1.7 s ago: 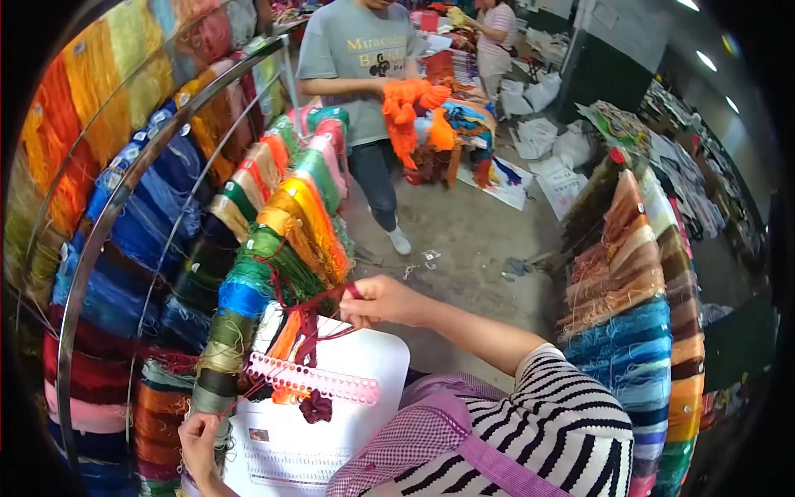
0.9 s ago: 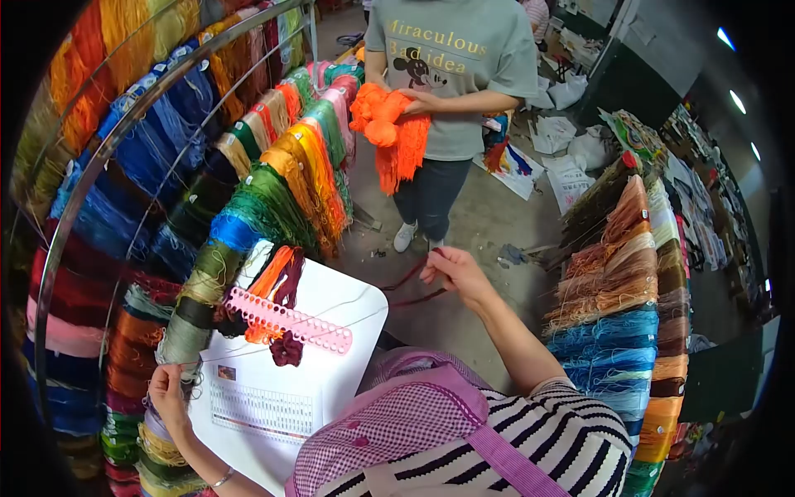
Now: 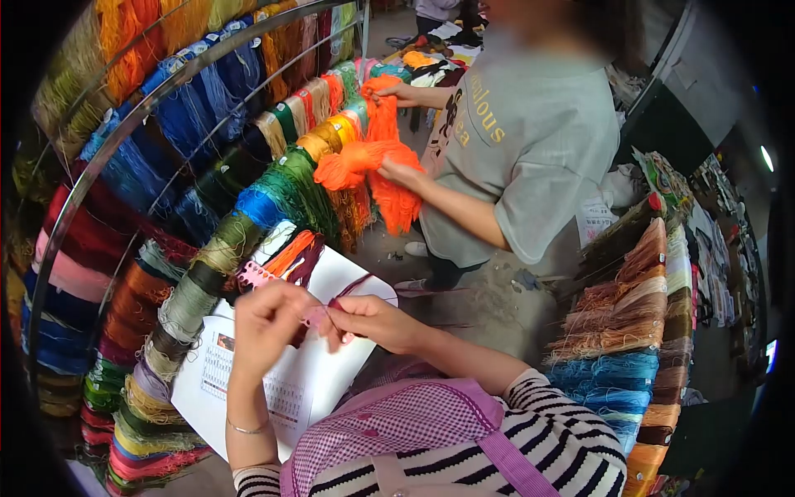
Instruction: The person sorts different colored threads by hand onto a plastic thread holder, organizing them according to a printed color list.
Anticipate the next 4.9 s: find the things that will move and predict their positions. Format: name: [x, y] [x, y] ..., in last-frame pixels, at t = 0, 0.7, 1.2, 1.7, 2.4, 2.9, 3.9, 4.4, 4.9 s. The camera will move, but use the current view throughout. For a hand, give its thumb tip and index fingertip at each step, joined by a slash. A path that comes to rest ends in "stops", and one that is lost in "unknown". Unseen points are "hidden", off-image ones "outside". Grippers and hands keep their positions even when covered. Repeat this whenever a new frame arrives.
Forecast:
bunch of dark red thread strands: [335, 304] [442, 268] [384, 226] [365, 206] [361, 227] [361, 239] [356, 242] stops
left hand: [304, 303]/[305, 304] [259, 294]/[257, 296] [260, 322]/[250, 332] stops
right hand: [332, 315]/[324, 334] [449, 271]/[417, 260] [360, 223]/[354, 206] [339, 207]/[338, 190] [337, 229]/[331, 226] [335, 243]/[329, 244] [331, 248]/[326, 253] [331, 250]/[327, 256] [329, 253]/[326, 260]

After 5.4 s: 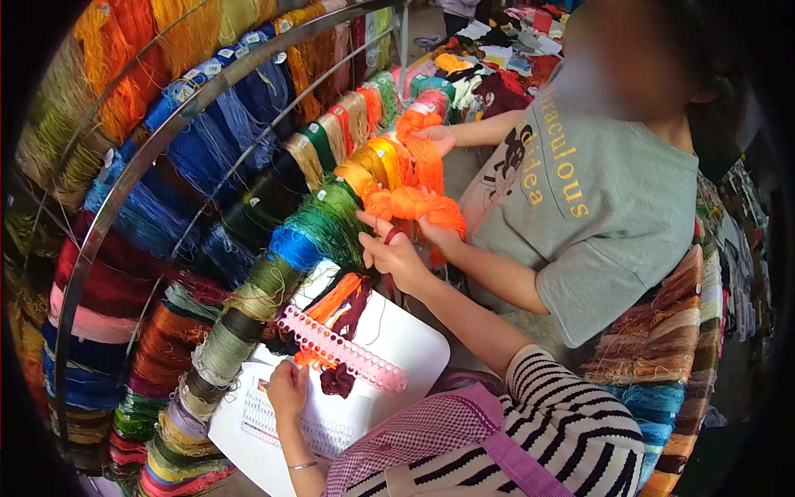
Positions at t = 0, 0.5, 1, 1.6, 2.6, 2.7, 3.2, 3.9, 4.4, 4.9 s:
bunch of dark red thread strands: [393, 234] [375, 261] [386, 274] [397, 278] [344, 290] [335, 289] [260, 279] [217, 303] [324, 367] [342, 375]
right hand: [363, 239]/[360, 217] [349, 269]/[340, 268] [361, 282]/[351, 288] [371, 286]/[365, 295] [332, 303]/[312, 310] [320, 309]/[303, 315] [237, 308]/[240, 315] [180, 262]/[178, 305] [312, 332]/[318, 351] [331, 351]/[336, 366]

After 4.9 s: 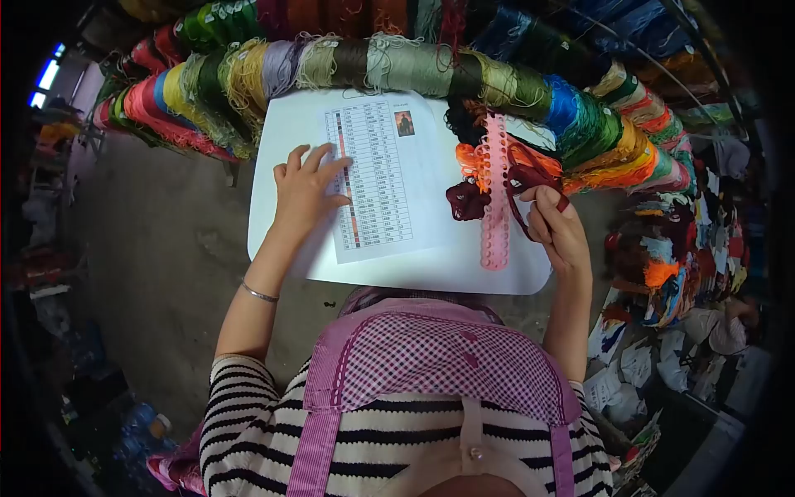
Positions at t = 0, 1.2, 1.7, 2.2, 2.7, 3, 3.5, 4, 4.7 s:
bunch of dark red thread strands: [519, 211] [559, 185] [562, 190] [577, 180] [567, 186] [573, 184] [565, 166] [632, 179] [612, 167]
printed color list sheet: [373, 180] [399, 170] stops
left hand: [343, 203]/[344, 161] [557, 167]/[560, 180] [560, 172]/[569, 181] [563, 154]/[576, 172] [547, 166]/[561, 175] [555, 182]/[563, 181] [532, 127]/[558, 152] [533, 67]/[537, 68] outside
right hand: [544, 191]/[526, 201] [568, 208]/[554, 193] [570, 208]/[557, 204] [569, 199]/[554, 190] [565, 206]/[555, 193] [570, 209]/[564, 195] [561, 189]/[546, 173] [646, 190]/[643, 176] [596, 153]/[592, 155]

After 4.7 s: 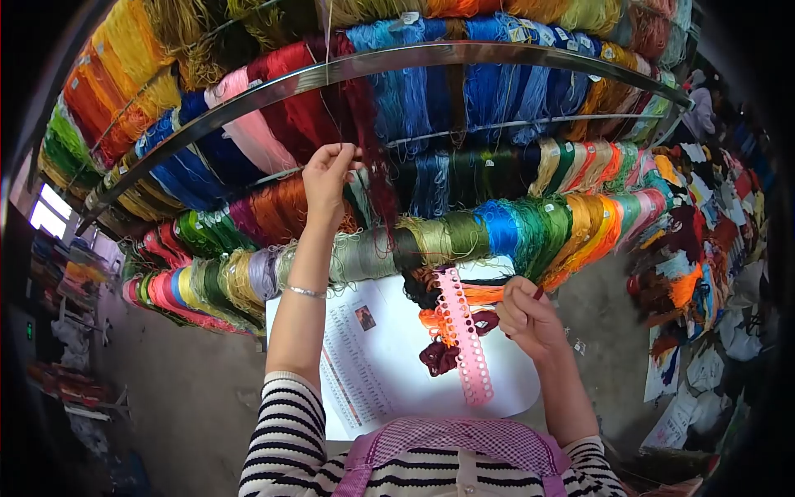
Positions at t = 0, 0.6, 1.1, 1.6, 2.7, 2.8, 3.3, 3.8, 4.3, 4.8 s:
bunch of dark red thread strands: [537, 294] [486, 273] [438, 218] [435, 196] [450, 234] [453, 235] [447, 246] [537, 251] [596, 342] [665, 394]
left hand: [349, 146]/[352, 146] [345, 158]/[353, 156] [365, 200]/[366, 193] [371, 108]/[357, 101] [422, 273]/[421, 268] [429, 291]/[429, 285] [424, 303]/[425, 300] [347, 131]/[350, 128] [365, 135]/[363, 132] [366, 148]/[363, 138]
right hand: [517, 290]/[512, 295] [452, 279]/[447, 286] [405, 145]/[386, 143] [406, 127]/[398, 132] [424, 184]/[418, 190] [431, 182]/[425, 188] [422, 197]/[416, 207] [527, 234]/[526, 248] [638, 348]/[637, 350] [652, 345]/[643, 336]

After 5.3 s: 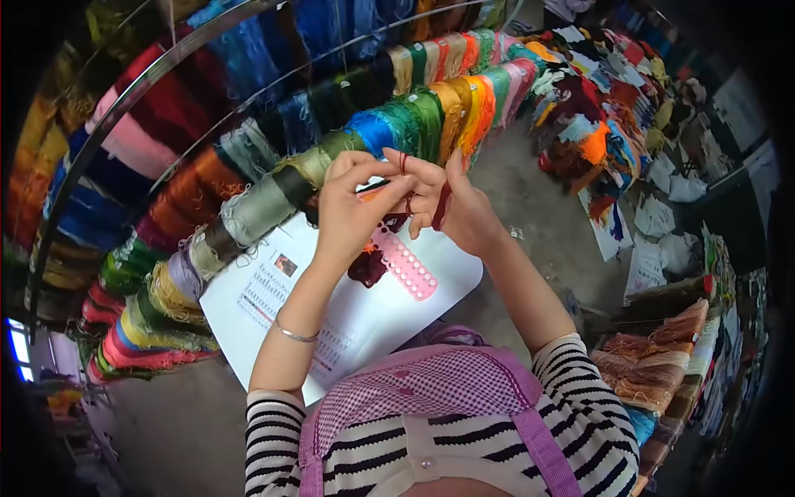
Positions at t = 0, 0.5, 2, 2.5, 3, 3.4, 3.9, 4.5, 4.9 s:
bunch of dark red thread strands: [437, 201] [416, 158] hidden [494, 108] [507, 220] [506, 305] [442, 296] [405, 173] [420, 142]
left hand: [400, 184]/[397, 173] [347, 249]/[355, 253] unknown
right hand: [458, 147]/[390, 157] [441, 135]/[416, 133] unknown

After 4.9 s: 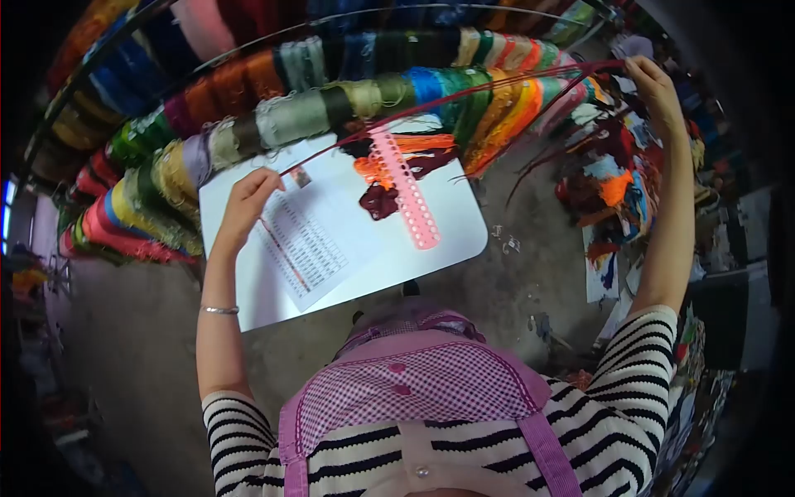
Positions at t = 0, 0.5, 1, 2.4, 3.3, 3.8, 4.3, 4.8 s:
bunch of dark red thread strands: [484, 87] [515, 62] [524, 90] [411, 56] [332, 139] [341, 117] [425, 125] [401, 161]
left hand: [277, 180]/[278, 196] [234, 186]/[225, 207] [276, 180]/[271, 179] [268, 47]/[277, 62] [302, 99]/[309, 115] [249, 104]/[251, 123] [311, 125]/[306, 140] [361, 131]/[355, 139]
right hand: [629, 61]/[627, 70] [590, 54]/[594, 55] [550, 76]/[551, 84] [520, 103]/[513, 107] [435, 148]/[433, 127] [472, 140]/[480, 155] [564, 154]/[563, 145] [483, 160]/[479, 143]

